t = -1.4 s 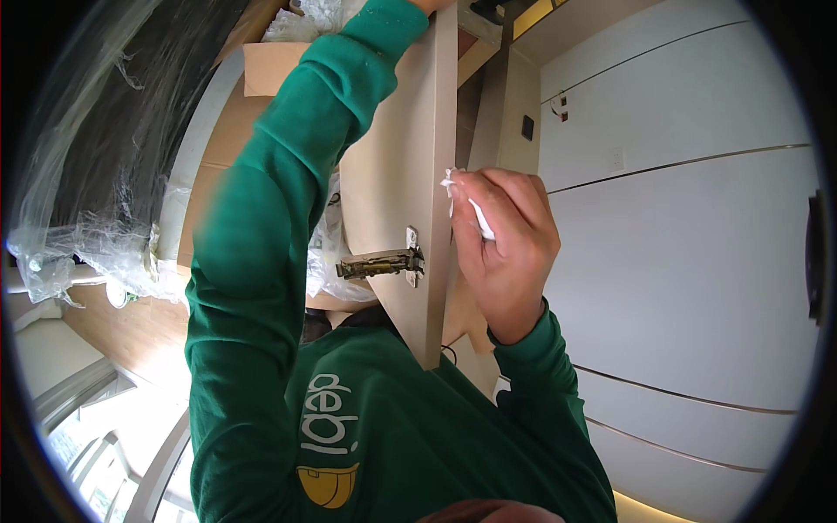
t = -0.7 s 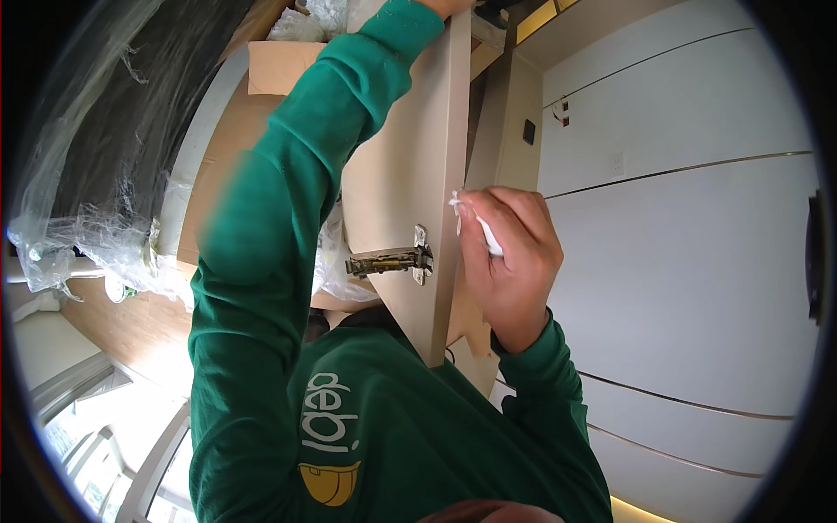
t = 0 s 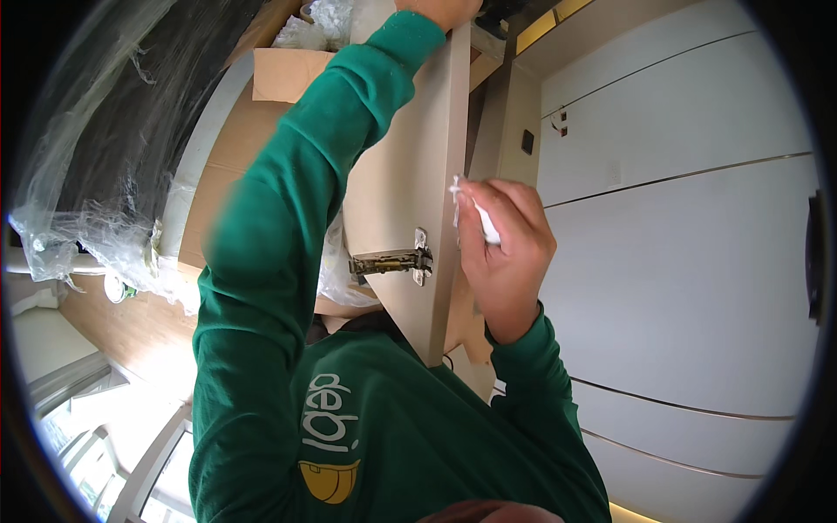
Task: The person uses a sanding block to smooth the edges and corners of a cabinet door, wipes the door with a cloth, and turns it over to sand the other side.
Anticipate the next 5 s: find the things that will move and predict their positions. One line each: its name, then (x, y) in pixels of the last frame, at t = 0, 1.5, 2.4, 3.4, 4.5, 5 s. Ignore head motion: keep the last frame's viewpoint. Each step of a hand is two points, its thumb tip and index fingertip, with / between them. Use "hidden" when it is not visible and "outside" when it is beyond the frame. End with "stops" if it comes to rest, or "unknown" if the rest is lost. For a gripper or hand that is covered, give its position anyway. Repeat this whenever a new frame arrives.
beige cabinet door with hinges: (418, 177) (398, 122) (357, 99) (391, 51) (459, 36) (469, 39)
white cloth: (481, 217) (401, 39) (393, 41) (465, 118) (465, 118) hidden
dark flat sanding block: hidden hidden (408, 255) (354, 262) (561, 49) outside
left hand: outside (423, 190)/(374, 111) (382, 211)/(344, 133) (383, 215)/(358, 150) (475, 209)/(448, 129) (490, 210)/(458, 133)
right hand: (466, 204)/(466, 189) (394, 50)/(396, 43) (365, 53)/(354, 34) (366, 274)/(354, 238) (547, 34)/(542, 20) outside

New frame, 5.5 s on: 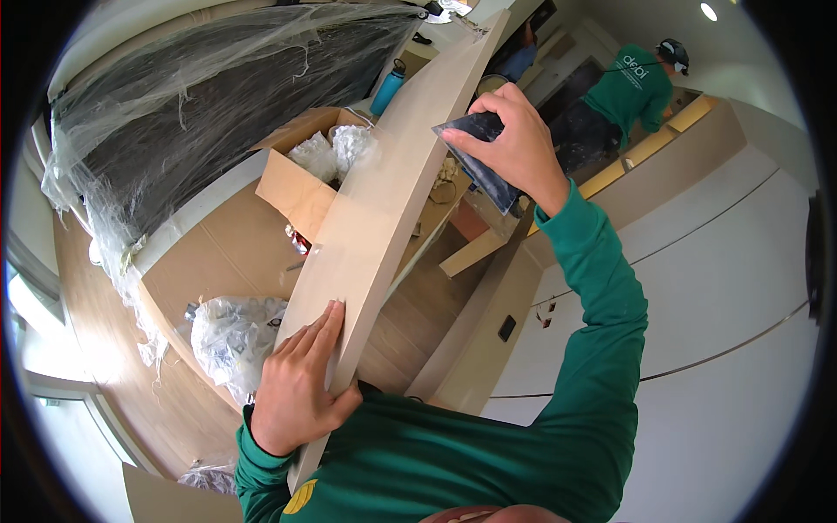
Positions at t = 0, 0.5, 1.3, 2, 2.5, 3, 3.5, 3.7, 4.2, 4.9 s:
beige cabinet door with hinges: (379, 216) (371, 224) (367, 227) (363, 230) (365, 231) (387, 194) (389, 180) stops
dark flat sanding block: (479, 154) (454, 185) (447, 188) (432, 216) (406, 288) (511, 106) (486, 90) (488, 93) stops
right hand: (446, 139)/(475, 119) (427, 175)/(457, 147) (424, 184)/(454, 159) (418, 210)/(443, 183) (389, 296)/(407, 262) (489, 84)/(509, 75) (463, 90)/(484, 72) (464, 94)/(486, 75) stops

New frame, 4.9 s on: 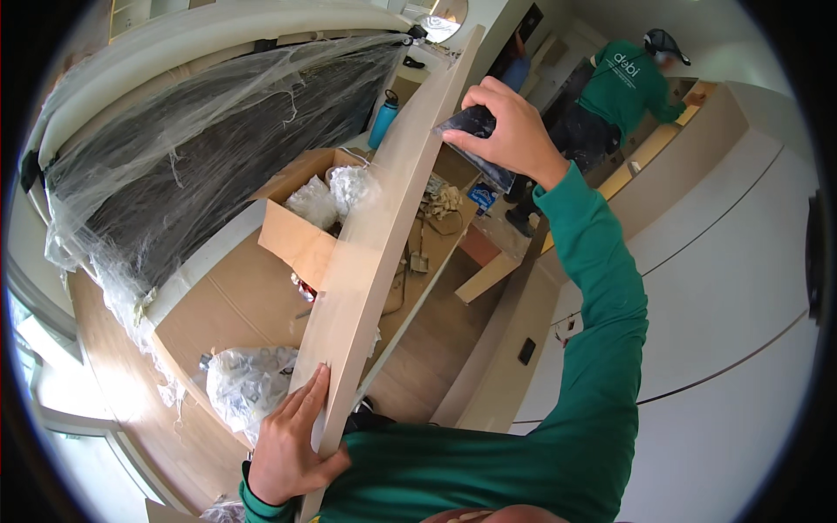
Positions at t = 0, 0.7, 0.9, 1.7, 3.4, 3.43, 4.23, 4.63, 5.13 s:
beige cabinet door with hinges: (373, 242) (359, 277) (351, 284) (320, 297) (402, 177) (406, 170) (473, 133) (499, 138) (499, 138)
dark flat sanding block: (473, 135) (437, 203) (430, 219) (404, 288) (438, 288) (441, 285) (469, 272) (495, 239) (570, 133)
left hand: (339, 451)/(323, 370) (336, 450)/(323, 369) (335, 449)/(323, 368) (295, 443)/(288, 360) (330, 261)/(316, 217) (338, 251)/(326, 205) (421, 242)/(464, 191) (458, 172)/(483, 114) (465, 77)/(461, 74)
right hand: (448, 143)/(471, 116) (415, 214)/(436, 180) (413, 229)/(435, 196) (410, 274)/(406, 271) (452, 292)/(448, 288) (455, 285)/(452, 281) (482, 276)/(478, 271) (509, 238)/(506, 230) (571, 116)/(578, 113)

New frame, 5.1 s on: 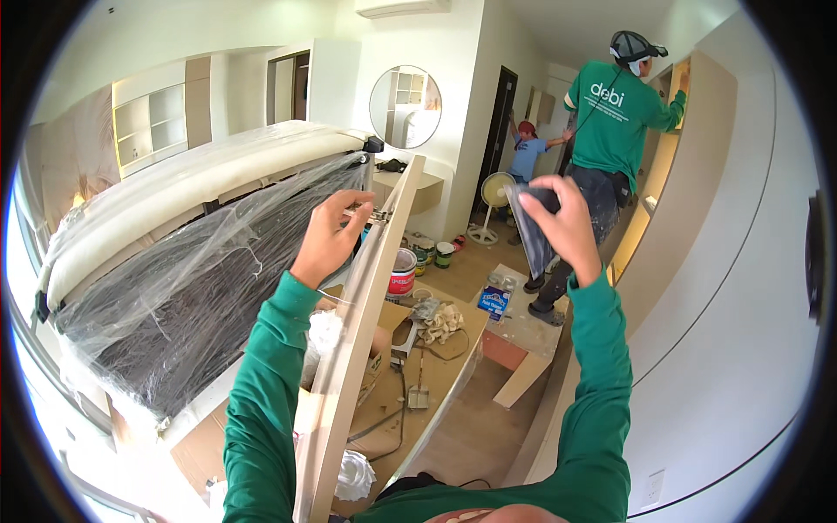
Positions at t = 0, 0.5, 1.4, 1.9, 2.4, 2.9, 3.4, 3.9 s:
beige cabinet door with hinges: (366, 311) (365, 301) (366, 291) (365, 292) (360, 302) (354, 304) stops
dark flat sanding block: (531, 222) (456, 162) (444, 168) (444, 164) (442, 171) (446, 168) (448, 167) (450, 161)
right hand: (523, 199)/(536, 188) (433, 145)/(459, 134) (416, 146)/(444, 138) (415, 144)/(445, 131) (414, 156)/(440, 143) (414, 153)/(438, 133) (418, 158)/(441, 135) (417, 148)/(443, 125)

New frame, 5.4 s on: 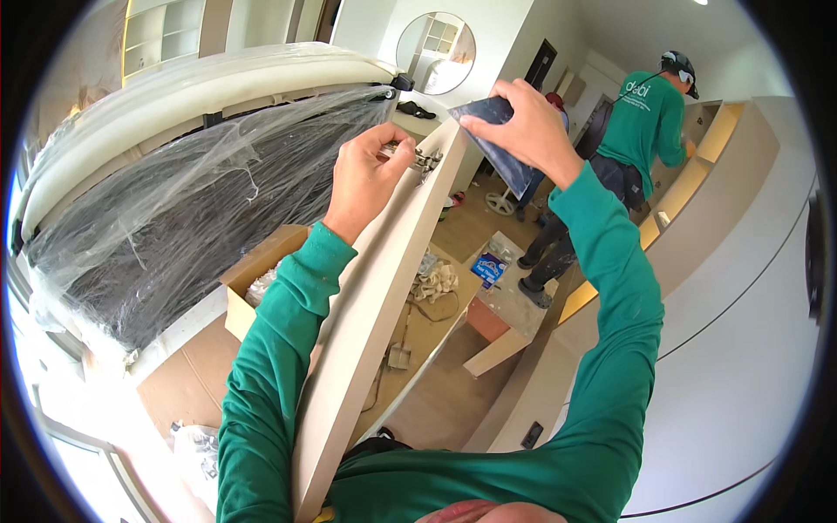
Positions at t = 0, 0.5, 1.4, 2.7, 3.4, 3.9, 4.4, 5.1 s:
beige cabinet door with hinges: (378, 281) (380, 279) (375, 282) (371, 282) (372, 289) (373, 294) (370, 297) (370, 304)
dark flat sanding block: (494, 141) (492, 146) (472, 169) (471, 164) (466, 174) (462, 187) (449, 211) (438, 233)
right hand: (465, 124)/(493, 98) (462, 132)/(490, 105) (444, 174)/(471, 140) (444, 160)/(472, 127) (445, 177)/(474, 143) (439, 193)/(472, 156) (424, 225)/(454, 179) (417, 248)/(451, 203)

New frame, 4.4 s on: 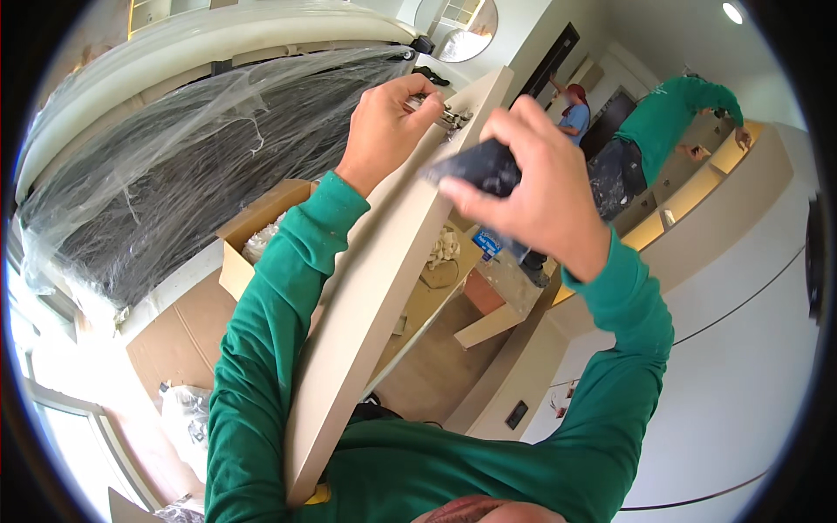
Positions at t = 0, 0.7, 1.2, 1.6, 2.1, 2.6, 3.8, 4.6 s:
beige cabinet door with hinges: (379, 259) (379, 266) (378, 257) (389, 235) (387, 233) (383, 233) (379, 244) (377, 252)
dark flat sanding block: (479, 177) (466, 198) (541, 119) (539, 93) (527, 109) (525, 111) (497, 151) (486, 183)
right hand: (451, 188)/(488, 144) (442, 212)/(484, 169) (525, 98)/(547, 78) (517, 70)/(533, 63) (502, 93)/(523, 76) (499, 99)/(524, 78) (474, 160)/(506, 130) (462, 202)/(497, 161)

